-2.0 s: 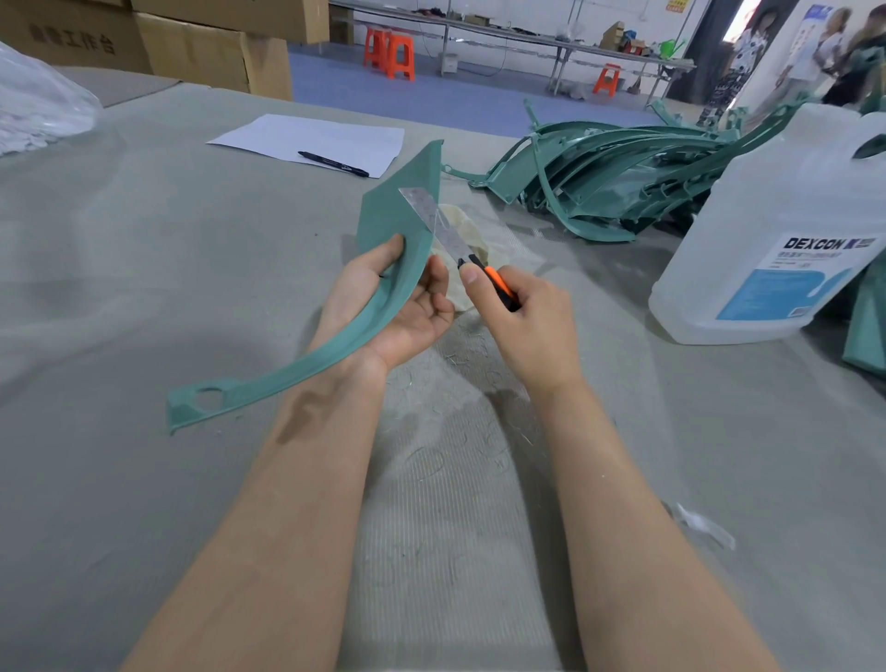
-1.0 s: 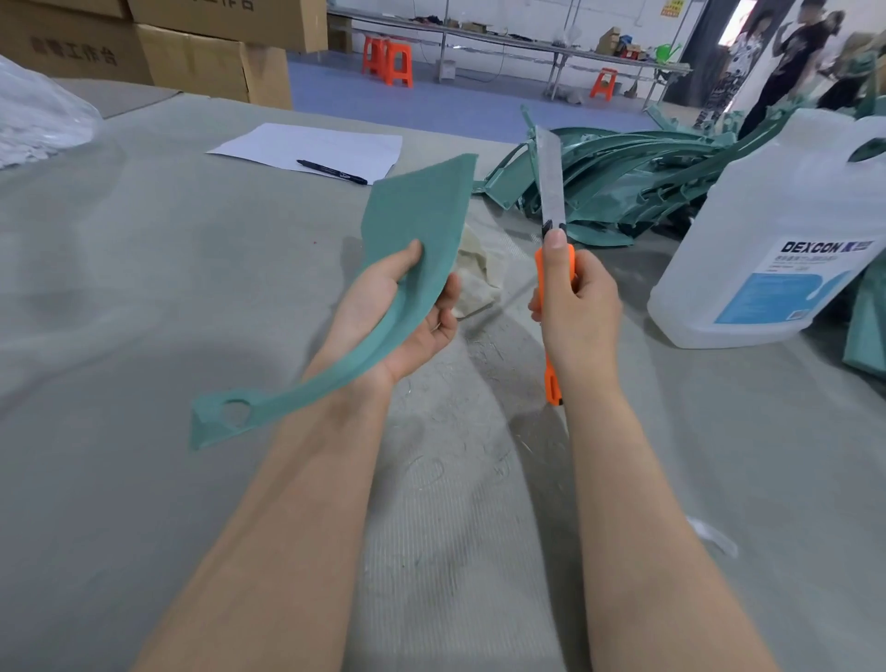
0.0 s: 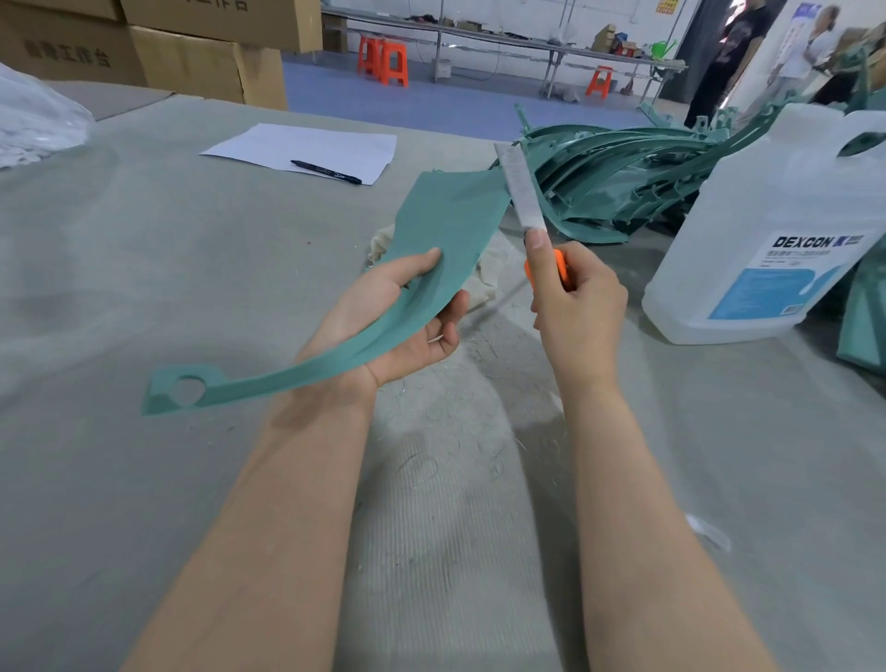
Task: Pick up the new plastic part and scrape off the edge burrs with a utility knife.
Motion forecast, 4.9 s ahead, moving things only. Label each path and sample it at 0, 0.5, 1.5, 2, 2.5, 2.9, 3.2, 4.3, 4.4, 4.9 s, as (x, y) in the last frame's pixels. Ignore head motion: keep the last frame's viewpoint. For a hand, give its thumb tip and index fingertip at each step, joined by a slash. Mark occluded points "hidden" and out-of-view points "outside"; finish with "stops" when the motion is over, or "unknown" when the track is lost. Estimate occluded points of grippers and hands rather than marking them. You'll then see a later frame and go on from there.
green curved plastic part: (448, 255) (424, 248) (445, 254) (436, 249) (415, 246) (408, 244) (409, 244) (419, 249) (420, 251) (438, 257)
orange and black utility knife: (548, 267) (505, 280) (564, 266) (532, 272) (500, 286) (493, 289) (492, 289) (511, 287) (530, 288) (540, 280)
left hand: (448, 260)/(457, 268) (425, 248)/(441, 260) (442, 257)/(451, 265) (434, 252)/(444, 263) (414, 245)/(430, 250) (410, 241)/(422, 248) (412, 242)/(425, 249) (419, 247)/(432, 251) (421, 249)/(437, 251) (436, 258)/(450, 258)
right hand: (535, 221)/(551, 290) (475, 243)/(496, 297) (561, 216)/(557, 285) (511, 232)/(532, 296) (469, 253)/(493, 304) (462, 259)/(486, 310) (462, 257)/(484, 309) (489, 243)/(499, 304) (520, 236)/(516, 293) (533, 224)/(534, 298)

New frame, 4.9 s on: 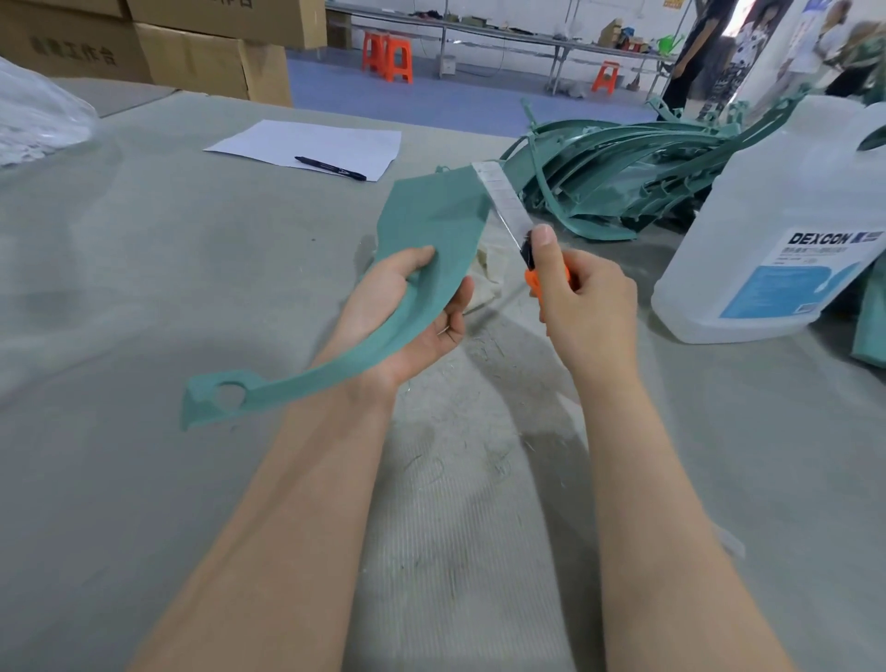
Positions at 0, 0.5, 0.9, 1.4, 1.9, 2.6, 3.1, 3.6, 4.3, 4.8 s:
green curved plastic part: (444, 254) (444, 254) (440, 253) (427, 252) (417, 259) (369, 238) (337, 227) (353, 235) (388, 235) (480, 252)
orange and black utility knife: (548, 277) (518, 290) (510, 293) (504, 295) (484, 304) (434, 328) (421, 336) (452, 321) (549, 326) (559, 291)
left hand: (442, 255)/(456, 255) (443, 254)/(461, 257) (440, 253)/(457, 256) (429, 250)/(445, 253) (421, 249)/(440, 246) (373, 235)/(390, 238) (338, 223)/(357, 223) (354, 233)/(374, 226) (417, 258)/(406, 243) (492, 293)/(513, 279)
right hand: (541, 220)/(542, 296) (496, 244)/(510, 315) (490, 246)/(498, 317) (484, 249)/(501, 320) (458, 263)/(493, 327) (398, 298)/(431, 350) (382, 308)/(423, 357) (430, 256)/(439, 338) (544, 332)/(544, 329) (514, 272)/(531, 283)

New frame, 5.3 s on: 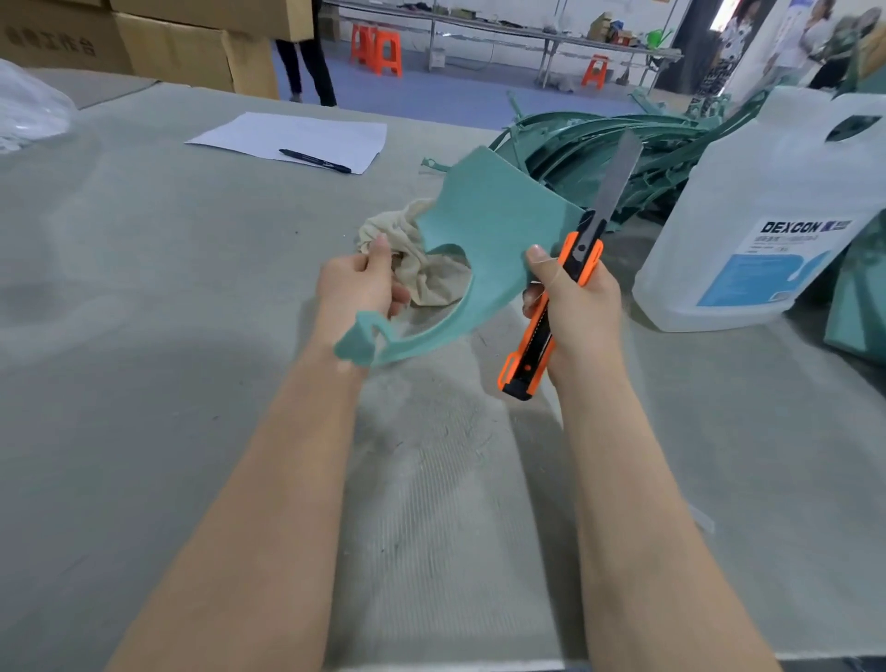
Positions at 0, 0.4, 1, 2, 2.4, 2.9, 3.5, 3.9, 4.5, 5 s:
green curved plastic part: (491, 249) (484, 241) (471, 223) (514, 303) (456, 246) (419, 231) (383, 222) (372, 222) (377, 222) (393, 198)
orange and black utility knife: (572, 270) (564, 266) (518, 276) (539, 367) (542, 306) (550, 287) (502, 307) (529, 303) (517, 293) (482, 293)
left hand: (382, 241)/(399, 284) (453, 251)/(459, 264) (449, 235)/(458, 228) (493, 261)/(495, 269) (430, 229)/(465, 234) (394, 226)/(417, 230) (389, 221)/(391, 216) (377, 226)/(394, 219) (380, 230)/(404, 233) (399, 217)/(409, 233)
right hand: (530, 253)/(552, 260) (523, 250)/(547, 268) (464, 267)/(509, 245) (524, 317)/(534, 310) (499, 283)/(538, 269) (553, 239)/(536, 256) (478, 261)/(487, 267) (520, 269)/(509, 244) (512, 258)/(496, 256) (463, 247)/(475, 308)

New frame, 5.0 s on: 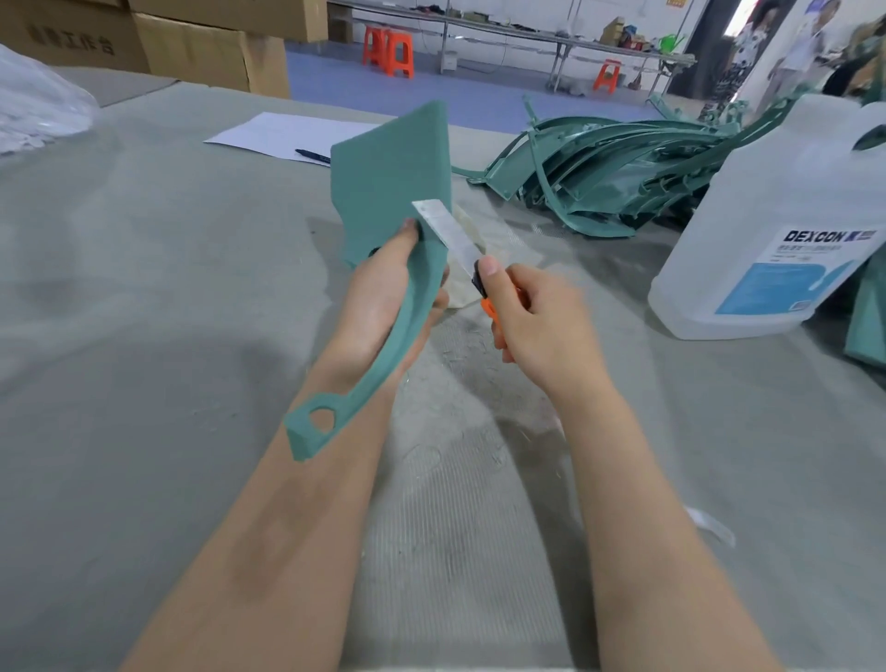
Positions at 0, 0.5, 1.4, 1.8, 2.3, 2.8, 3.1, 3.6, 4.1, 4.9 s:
green curved plastic part: (415, 201) (386, 218) (325, 228) (316, 215) (416, 196) (379, 204) (364, 206) (355, 211) (324, 209) (348, 194)
orange and black utility knife: (501, 298) (456, 321) (388, 377) (436, 343) (508, 304) (506, 311) (477, 323) (467, 332) (429, 356) (467, 332)
left hand: (420, 220)/(430, 237) (389, 225)/(397, 239) (338, 229)/(343, 231) (337, 228)/(368, 245) (439, 215)/(468, 246) (399, 220)/(424, 252) (389, 225)/(400, 253) (388, 223)/(397, 246) (362, 219)/(369, 233) (375, 211)/(393, 233)
right hand: (484, 252)/(494, 313) (428, 282)/(450, 339) (345, 352)/(390, 400) (404, 281)/(422, 347) (462, 293)/(467, 291) (495, 249)/(504, 321) (454, 277)/(477, 342) (436, 287)/(468, 354) (394, 325)/(438, 376) (432, 287)/(467, 353)

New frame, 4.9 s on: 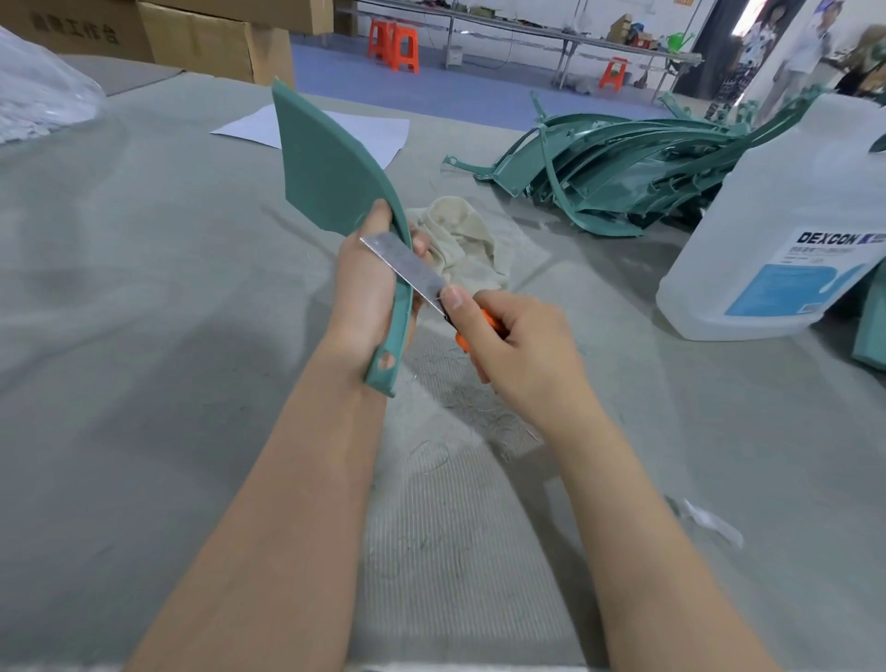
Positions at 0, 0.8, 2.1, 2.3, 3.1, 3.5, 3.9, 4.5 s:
green curved plastic part: (360, 187) (330, 187) (340, 170) (340, 165) (341, 147) (401, 136) (522, 184) (525, 256)
orange and black utility knife: (478, 328) (443, 366) (487, 374) (513, 350) (529, 343) (549, 317) (647, 287) (638, 290)
left hand: (387, 205)/(405, 228) (367, 205)/(377, 224) (369, 202)/(387, 236) (368, 199)/(392, 238) (371, 189)/(387, 223) (415, 209)/(431, 254) (465, 272)/(471, 285) (438, 234)/(410, 175)
right hand: (445, 282)/(478, 350) (397, 338)/(443, 386) (435, 344)/(483, 391) (480, 309)/(508, 363) (497, 279)/(504, 348) (520, 285)/(526, 295) (620, 245)/(645, 242) (606, 247)/(620, 271)

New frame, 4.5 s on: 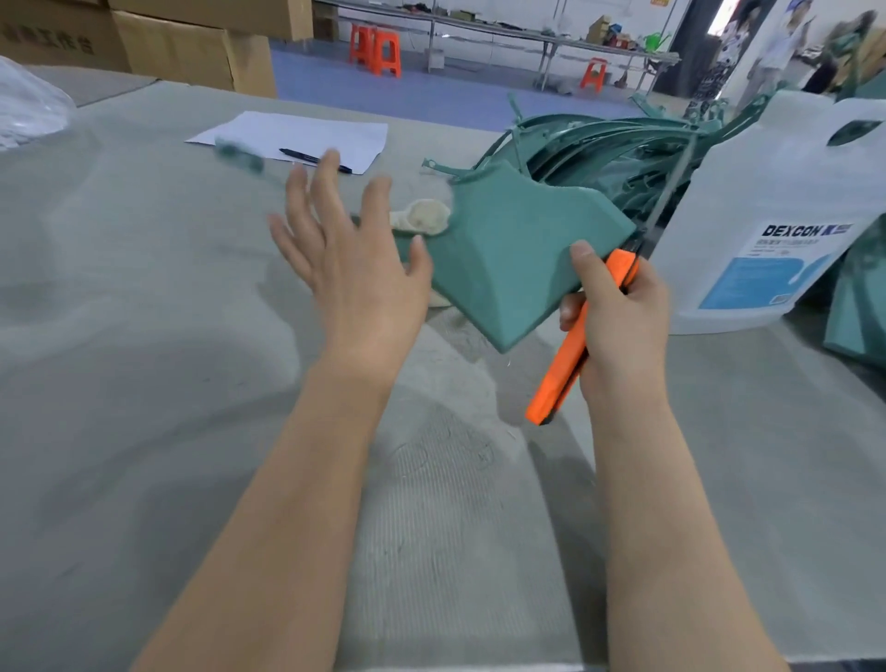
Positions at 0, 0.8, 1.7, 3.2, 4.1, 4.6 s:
green curved plastic part: (498, 256) (436, 233) (427, 212) (411, 209) (399, 209) (414, 206)
orange and black utility knife: (609, 287) (562, 320) (535, 286) (518, 287) (504, 296) (512, 291)
left hand: (410, 237)/(380, 179) (394, 205)/(422, 203) (433, 221)/(434, 219) (421, 219)/(423, 220) (409, 221)/(411, 217) (419, 216)/(430, 220)
right hand: (577, 245)/(590, 269) (529, 266)/(537, 282) (528, 234)/(530, 307) (505, 241)/(516, 312) (486, 249)/(500, 318) (496, 246)/(520, 316)

